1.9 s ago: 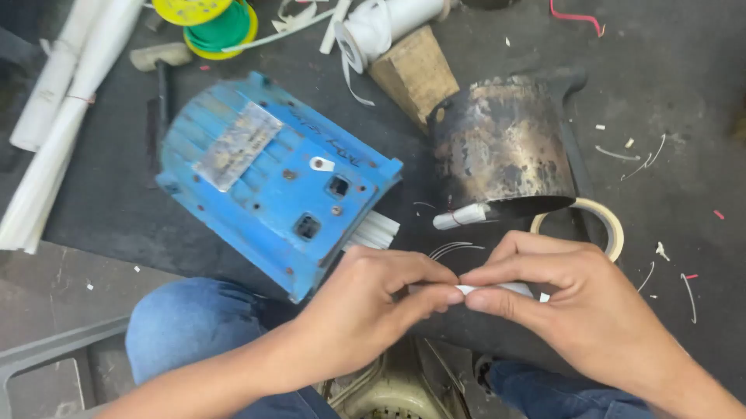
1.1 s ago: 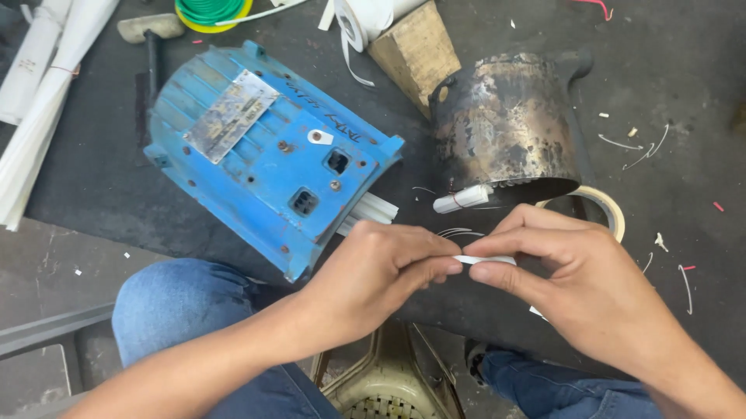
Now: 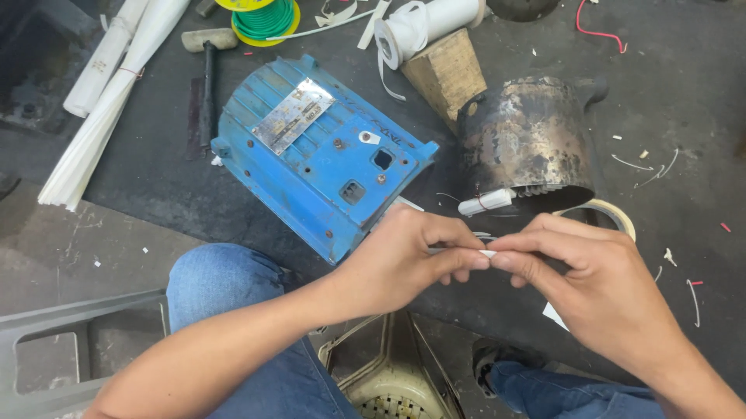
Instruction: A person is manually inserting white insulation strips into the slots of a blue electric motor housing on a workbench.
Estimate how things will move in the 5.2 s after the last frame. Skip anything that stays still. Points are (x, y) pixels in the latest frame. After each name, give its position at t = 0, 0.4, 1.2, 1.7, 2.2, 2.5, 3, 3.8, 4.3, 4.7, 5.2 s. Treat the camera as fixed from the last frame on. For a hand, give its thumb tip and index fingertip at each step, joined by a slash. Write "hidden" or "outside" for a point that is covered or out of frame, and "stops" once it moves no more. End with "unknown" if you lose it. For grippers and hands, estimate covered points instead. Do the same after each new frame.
white insulation strip: (485, 253) (475, 253) (477, 255) (494, 253) (481, 250) (493, 249) (490, 227) (476, 231) (486, 226) (488, 232) (490, 247)
left hand: (490, 263)/(490, 269) (486, 256)/(479, 271) (480, 261)/(482, 267) (485, 258)/(483, 260) (486, 260)/(493, 254) (485, 258)/(484, 258) (482, 250)/(487, 240) (491, 262)/(490, 259) (469, 235)/(490, 231) (469, 239)/(474, 243) (477, 254)/(481, 248)
right hand: (501, 261)/(489, 257) (500, 258)/(492, 257) (494, 258)/(490, 266) (506, 250)/(500, 249) (505, 251)/(498, 243) (502, 244)/(502, 245) (538, 228)/(537, 223) (521, 242)/(518, 240) (520, 232)/(512, 228) (518, 235)/(512, 240) (510, 253)/(506, 254)

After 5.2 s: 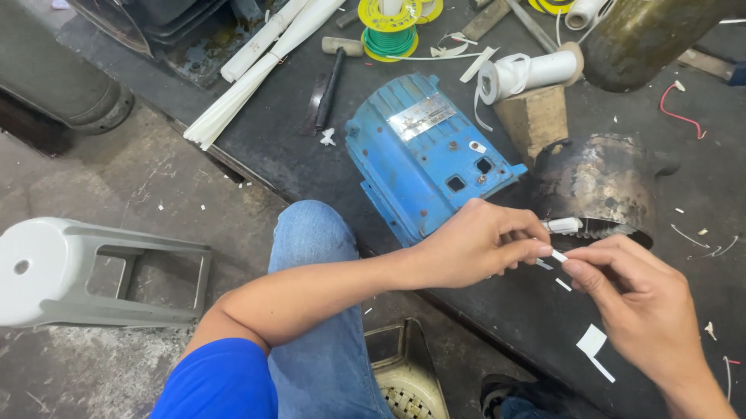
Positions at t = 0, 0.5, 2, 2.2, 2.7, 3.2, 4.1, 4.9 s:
white insulation strip: (555, 254) (551, 251) (554, 248) (554, 254) (597, 262) (611, 256) (577, 226) (595, 172)
left hand: (549, 251)/(549, 252) (546, 243)/(541, 252) (549, 249)/(545, 253) (549, 258)/(546, 263) (550, 246)/(551, 252) (565, 277)/(564, 295) (575, 226)/(579, 225) (579, 168)/(576, 172)
right hand: (569, 266)/(564, 267) (563, 264)/(557, 258) (561, 258)/(557, 257) (561, 265)/(555, 260) (586, 268)/(578, 243) (628, 244)/(614, 244) (589, 242)/(573, 227) (590, 177)/(588, 168)

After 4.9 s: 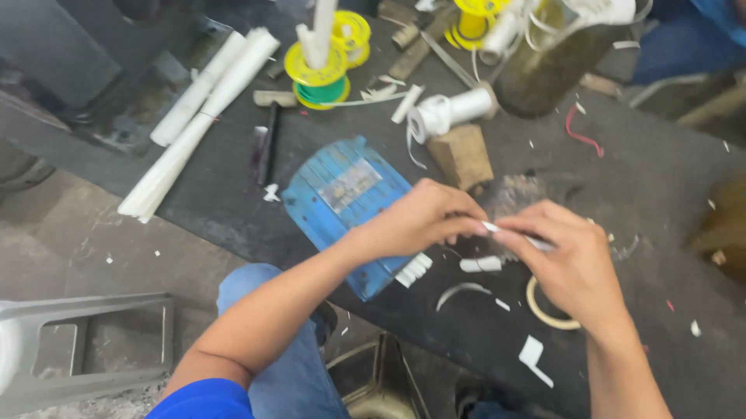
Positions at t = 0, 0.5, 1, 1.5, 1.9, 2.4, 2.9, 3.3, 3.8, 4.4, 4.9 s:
white insulation strip: (501, 232) (505, 235) (498, 237) (511, 238) (504, 234) (506, 234) (500, 240) stops
left hand: (486, 233)/(488, 231) (491, 232)/(499, 224) (490, 238)/(494, 237) (494, 239)/(503, 226) (493, 238)/(506, 229) (495, 241)/(504, 228) (495, 252)/(505, 237) (491, 245)/(497, 242) (495, 253)/(500, 236) (491, 245)/(486, 239) (496, 250)/(500, 240)
right hand: (498, 235)/(497, 226) (498, 238)/(499, 227) (496, 236)/(496, 236) (510, 242)/(512, 232) (511, 236)/(510, 231) (514, 233)/(514, 229) (511, 242)/(509, 236) (509, 238)/(509, 236) (511, 244)/(507, 234) stops

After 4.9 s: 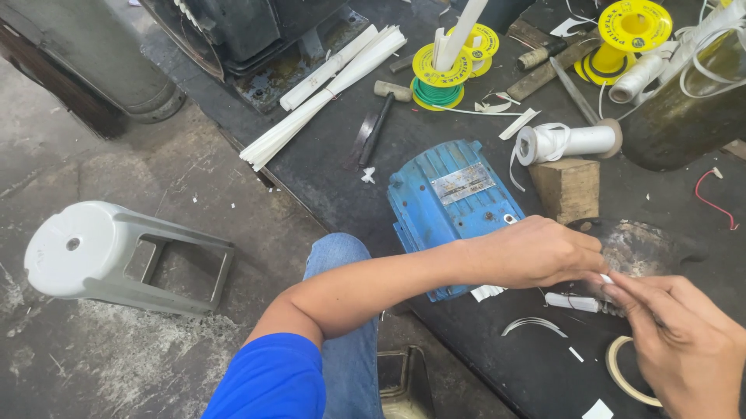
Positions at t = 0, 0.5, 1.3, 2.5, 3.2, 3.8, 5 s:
white insulation strip: (606, 279) (617, 279) (617, 283) (603, 282) (602, 282) (566, 277) (536, 328)
left hand: (599, 283)/(602, 276) (597, 276)/(596, 268) (601, 279)/(599, 275) (592, 280)/(601, 275) (566, 273)/(575, 277) (561, 274)/(551, 273) (533, 175)/(532, 185)
right hand: (616, 285)/(613, 273) (625, 285)/(627, 272) (612, 287)/(616, 276) (610, 286)/(612, 280) (613, 281)/(609, 282) (577, 278)/(569, 278) (558, 358)/(559, 355)

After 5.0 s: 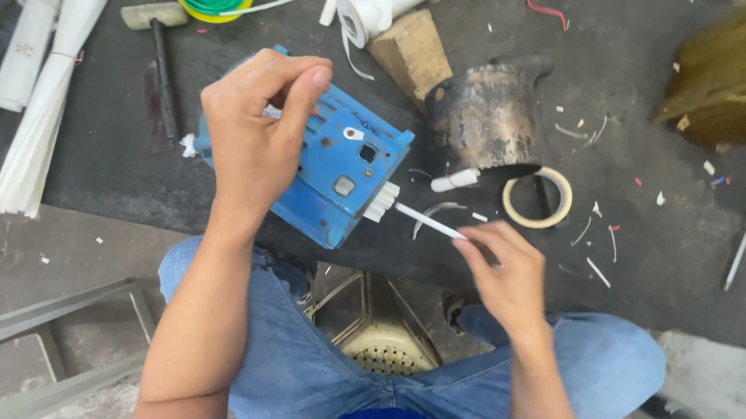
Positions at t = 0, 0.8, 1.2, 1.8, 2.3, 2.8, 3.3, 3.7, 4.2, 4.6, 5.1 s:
white insulation strip: (436, 207) (436, 207) (465, 212) (480, 239) (483, 229) (476, 232) (471, 234) (471, 229) (466, 227) (466, 228) (461, 231)
left hand: (323, 67)/(333, 80) (366, 100)/(368, 115) (361, 122)/(369, 116) (472, 231)/(471, 234) (479, 243)/(483, 223) (462, 232)/(476, 226) (451, 235)/(470, 236) (461, 236)/(475, 222) (457, 225)/(457, 228) (463, 231)/(459, 232) (454, 228)/(463, 227)
right hand: (457, 238)/(457, 234) (469, 223)/(480, 208) (492, 227)/(498, 228) (475, 216)/(463, 211) (480, 232)/(475, 230) (467, 240)/(460, 229) (465, 244)/(454, 231) (469, 236)/(465, 230) (464, 234)/(457, 228) (468, 237)/(461, 227) (459, 233)/(455, 233)

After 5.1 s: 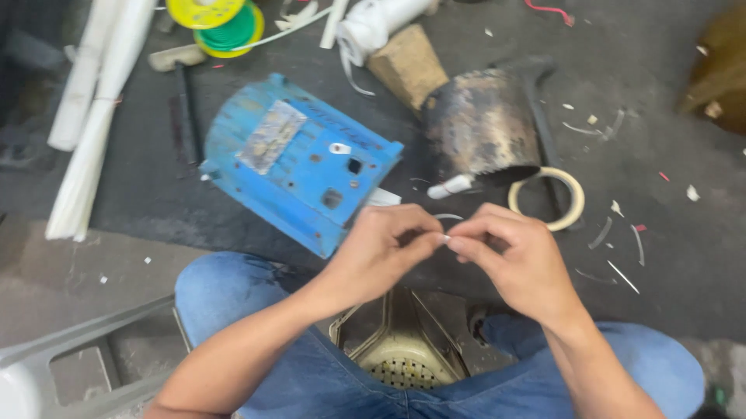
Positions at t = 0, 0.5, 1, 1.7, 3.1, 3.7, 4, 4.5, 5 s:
left hand: (443, 235)/(453, 233) (448, 239)/(454, 231) (435, 231)/(442, 237) (443, 244)/(452, 244) (448, 248)/(449, 247) (445, 244)/(449, 249) (443, 246)/(451, 244) (441, 245)/(455, 248) (446, 240)/(457, 234)
right hand: (451, 240)/(447, 239) (457, 239)/(449, 232) (449, 236)/(441, 231) (455, 245)/(447, 238) (454, 247)/(451, 244) (455, 241)/(454, 242) (468, 243)/(463, 241) (456, 239)/(447, 244) (464, 233)/(458, 232)

